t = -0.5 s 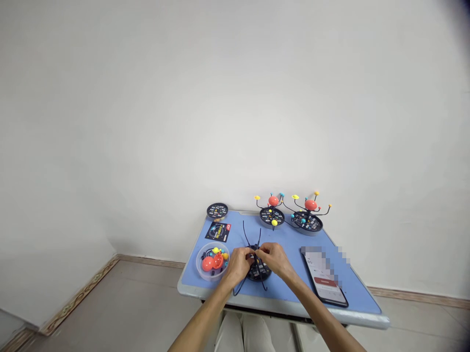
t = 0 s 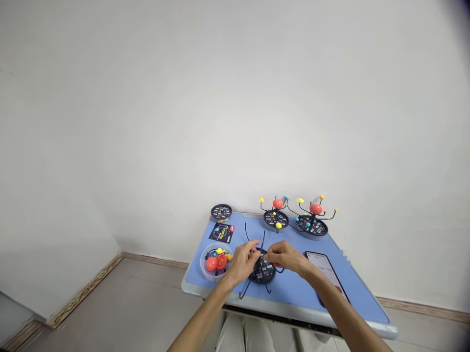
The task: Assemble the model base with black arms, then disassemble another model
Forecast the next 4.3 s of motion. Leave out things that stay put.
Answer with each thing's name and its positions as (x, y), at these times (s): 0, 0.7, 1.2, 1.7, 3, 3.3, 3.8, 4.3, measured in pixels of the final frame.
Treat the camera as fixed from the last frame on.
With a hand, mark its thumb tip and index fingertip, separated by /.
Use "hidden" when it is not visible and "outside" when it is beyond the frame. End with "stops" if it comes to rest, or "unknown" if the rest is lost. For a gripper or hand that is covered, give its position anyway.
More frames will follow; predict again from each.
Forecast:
short curved black arm: (279, 271) (267, 296) (284, 295) (302, 294) hidden hidden hidden hidden
straight black arm connector: hidden (247, 300) (229, 314) (211, 327) hidden hidden hidden hidden
left hand: (258, 254)/(263, 245) (244, 307)/(249, 300) unknown
right hand: (264, 258)/(274, 264) (269, 300)/(259, 295) unknown

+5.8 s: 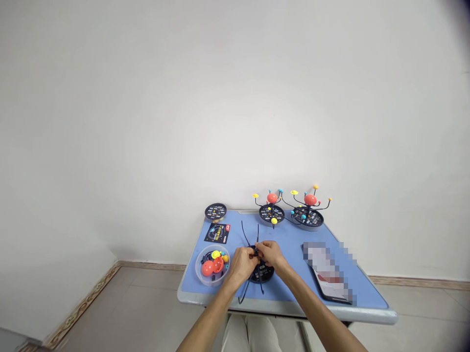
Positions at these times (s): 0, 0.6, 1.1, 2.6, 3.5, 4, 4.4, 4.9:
curved black arm: (258, 234) (257, 233) (267, 231) (285, 318) (236, 263) hidden hidden hidden
straight black arm connector: hidden hidden hidden (265, 337) (195, 272) (208, 256) hidden hidden
left hand: (255, 258)/(259, 262) (256, 257)/(258, 264) (256, 257)/(258, 264) (256, 337)/(257, 340) (192, 275)/(198, 278) (205, 259)/(205, 260) (218, 268)/(223, 276) (248, 260)/(252, 255)
right hand: (254, 243)/(260, 251) (265, 247)/(256, 249) (261, 243)/(257, 252) (283, 322)/(276, 331) (243, 263)/(242, 271) (224, 247)/(225, 251) (264, 246)/(265, 255) (258, 266)/(265, 277)

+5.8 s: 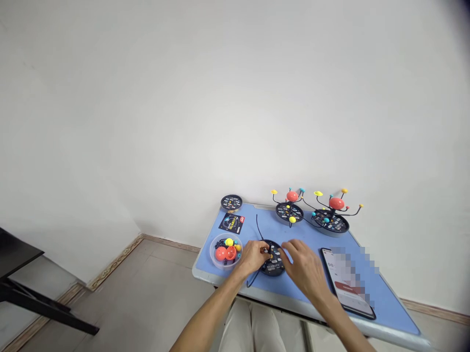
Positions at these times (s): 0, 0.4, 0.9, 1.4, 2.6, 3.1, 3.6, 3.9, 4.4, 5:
curved black arm: hidden hidden hidden hidden (308, 249) (290, 247) (269, 274) (322, 284) (234, 241) hidden
straight black arm connector: hidden hidden hidden hidden (267, 243) (255, 257) (251, 275) (239, 296) (211, 245) hidden
left hand: (268, 255)/(271, 253) (268, 255)/(270, 251) (268, 255)/(271, 251) (268, 255)/(272, 252) (267, 248)/(269, 240) (259, 259)/(259, 265) (251, 276)/(252, 282) (231, 297)/(233, 306) (207, 246)/(211, 248) (216, 245)/(216, 245)
right hand: (279, 251)/(279, 254) (280, 256)/(277, 259) (279, 251)/(277, 257) (280, 246)/(279, 253) (279, 246)/(273, 252) (262, 258)/(254, 258) (288, 276)/(284, 269) (306, 285)/(302, 298) (241, 245)/(243, 252) (245, 233)/(247, 236)

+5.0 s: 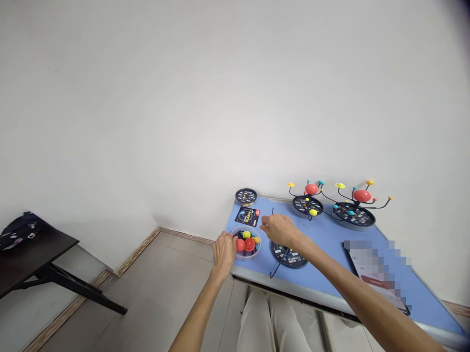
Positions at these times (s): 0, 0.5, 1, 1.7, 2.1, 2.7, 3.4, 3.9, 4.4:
long curved black arm: (273, 211) (273, 211) (273, 211) (295, 221) (292, 218) (290, 217) (291, 205) (298, 207) (295, 208)
straight black arm connector: hidden hidden hidden hidden hidden hidden (291, 228) (299, 230) (281, 234)
left hand: (234, 237)/(234, 237) (253, 240)/(257, 243) (283, 244)/(288, 243) (290, 248)/(290, 248) (289, 249)/(289, 252) (289, 250)/(289, 251) (290, 249)/(289, 250) (293, 249)/(287, 243) (284, 239)/(288, 237)
right hand: (263, 225)/(265, 228) (305, 239)/(301, 243) (294, 244)/(289, 245) (290, 232)/(291, 242) (287, 235)/(291, 243) (286, 235)/(291, 241) (287, 221)/(292, 229) (291, 221)/(299, 231) (280, 219)/(290, 238)

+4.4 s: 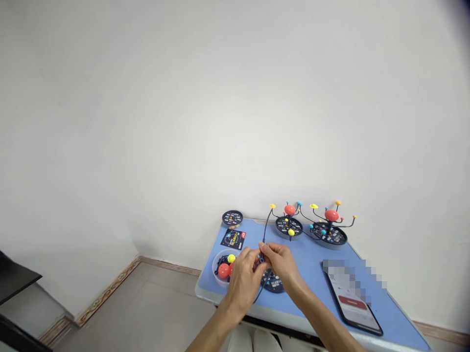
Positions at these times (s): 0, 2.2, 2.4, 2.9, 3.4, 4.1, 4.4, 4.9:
long curved black arm: (266, 229) (285, 311) hidden hidden hidden hidden hidden hidden
long curved black arm: (258, 295) (258, 295) (258, 295) (258, 295) (258, 295) (258, 295) (258, 295) (288, 308)
straight black arm connector: (261, 255) (210, 309) (208, 273) (211, 272) (224, 266) hidden hidden hidden
left hand: (264, 261)/(268, 259) (202, 321)/(207, 324) (206, 276)/(210, 278) (210, 275)/(214, 274) (218, 271)/(224, 267) (233, 278)/(239, 283) (244, 279)/(249, 280) (266, 269)/(271, 264)
right hand: (258, 240)/(269, 260) (283, 293)/(287, 310) (245, 248)/(245, 255) (234, 256)/(233, 260) (254, 249)/(257, 256) (290, 265)/(290, 275) (280, 268)/(283, 280) (279, 274)/(278, 280)

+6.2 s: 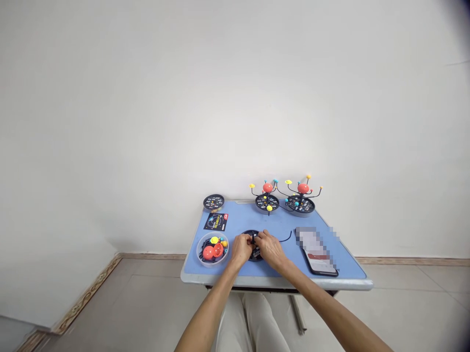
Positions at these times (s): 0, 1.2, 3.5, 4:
straight black arm connector: hidden (251, 241) hidden (204, 253)
right hand: (261, 243)/(256, 245) (253, 242)/(250, 245) (219, 244)/(219, 241) (226, 242)/(226, 242)

